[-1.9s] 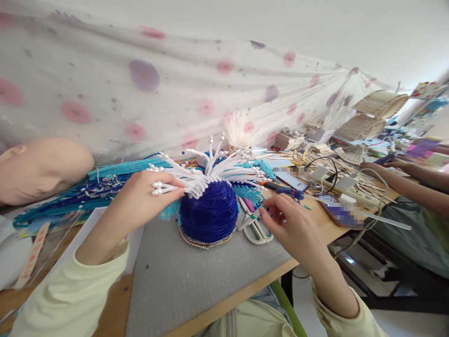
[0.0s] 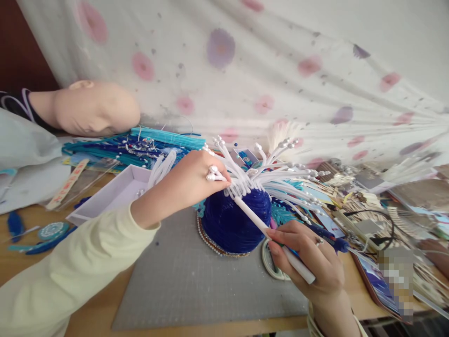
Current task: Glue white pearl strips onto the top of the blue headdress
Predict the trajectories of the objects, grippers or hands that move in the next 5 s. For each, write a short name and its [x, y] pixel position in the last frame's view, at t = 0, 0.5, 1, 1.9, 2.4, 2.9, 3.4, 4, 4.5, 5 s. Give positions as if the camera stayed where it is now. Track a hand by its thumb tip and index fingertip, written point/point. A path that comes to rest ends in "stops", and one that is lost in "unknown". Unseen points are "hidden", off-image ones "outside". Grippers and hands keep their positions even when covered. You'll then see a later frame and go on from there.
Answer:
white pen-like tool with green band: [272, 237] [273, 237] [296, 245] [272, 239] [281, 237] [267, 240] [273, 234] [274, 231] [276, 231] [276, 236]
right hand: [271, 237]/[264, 237] [272, 238]/[264, 238] [285, 243]/[284, 238] [276, 243]/[269, 243] [281, 233]/[275, 232] [267, 238]/[257, 241] [273, 233]/[263, 237] [275, 230]/[267, 236] [275, 231]/[269, 238] [278, 235]/[268, 237]

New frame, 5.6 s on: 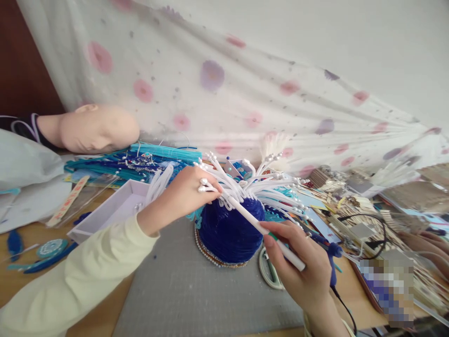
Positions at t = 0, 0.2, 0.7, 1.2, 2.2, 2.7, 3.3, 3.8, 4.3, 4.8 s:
white pen-like tool with green band: [267, 233] [266, 237] [263, 240] [264, 243] [256, 256] [249, 264] [277, 252] [284, 233] [281, 217] [257, 194]
right hand: [267, 233]/[260, 228] [266, 239]/[258, 232] [265, 245]/[255, 241] [268, 250]/[255, 243] [265, 265]/[240, 267] [259, 269]/[232, 275] [280, 258]/[266, 243] [290, 231]/[275, 227] [291, 206]/[276, 212] [264, 177]/[267, 192]

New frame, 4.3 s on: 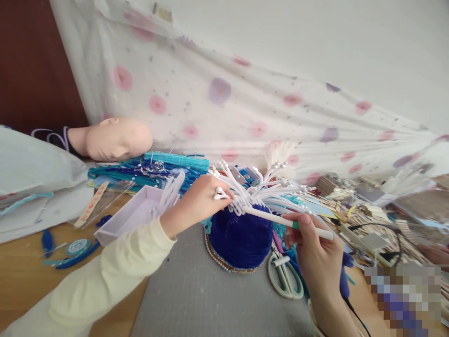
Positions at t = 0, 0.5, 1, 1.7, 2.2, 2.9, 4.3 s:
white pen-like tool with green band: [289, 223] [266, 200] [261, 197] [253, 193] [252, 197] [255, 205] [251, 196]
right hand: [298, 212]/[284, 218] [272, 184]/[275, 199] [265, 179]/[268, 192] [253, 192]/[262, 198] [251, 181]/[258, 183] [261, 207]/[268, 208] [252, 192]/[265, 203]

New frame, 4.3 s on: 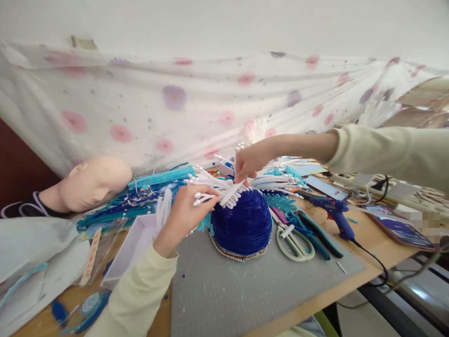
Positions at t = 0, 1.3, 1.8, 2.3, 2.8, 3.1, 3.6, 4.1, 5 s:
white pen-like tool with green band: [236, 188] [246, 202] [237, 195] [233, 193] [245, 203] [245, 211] [255, 240] [249, 239] [256, 255]
right hand: [235, 184]/[250, 189] [255, 197]/[261, 203] [244, 191]/[256, 191] [241, 184]/[250, 192] [256, 202]/[253, 201] [259, 210]/[250, 211] [263, 237]/[263, 235] [254, 237]/[268, 248] [252, 242]/[260, 247]

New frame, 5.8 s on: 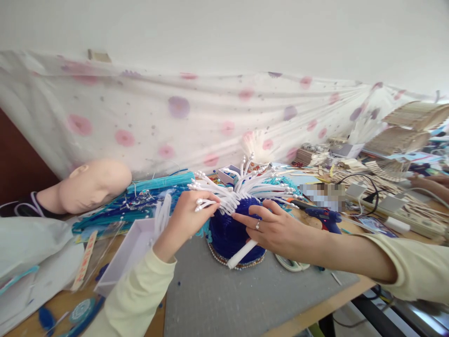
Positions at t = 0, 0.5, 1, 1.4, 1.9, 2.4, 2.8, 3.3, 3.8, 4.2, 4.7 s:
white pen-like tool with green band: [248, 248] [252, 253] [260, 254] [244, 248] [243, 250] stops
right hand: [247, 234]/[249, 234] [252, 238]/[253, 238] [261, 242]/[268, 245] [245, 241]/[248, 239] [246, 241]/[249, 241] [247, 240]/[250, 241] [248, 240]/[249, 241] [246, 242]/[252, 244] stops

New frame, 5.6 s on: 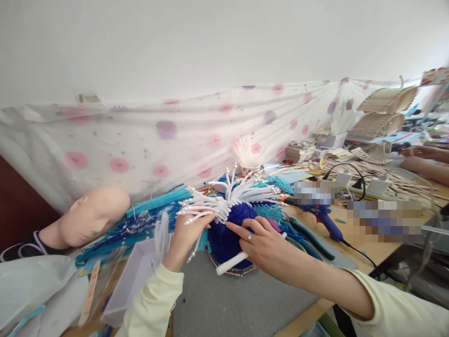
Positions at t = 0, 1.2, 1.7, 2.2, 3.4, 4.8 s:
white pen-like tool with green band: [239, 258] [239, 257] [239, 256] [273, 276] [283, 264] [284, 268]
left hand: [212, 212]/[215, 214] [215, 211]/[217, 217] [218, 217]/[219, 217] [205, 246]/[202, 240] [213, 219]/[212, 218] [209, 217]/[212, 217]
right hand: [241, 250]/[249, 253] [240, 250]/[248, 252] [238, 250]/[244, 252] [255, 266]/[257, 270] [280, 263]/[273, 271] [279, 267]/[271, 272]

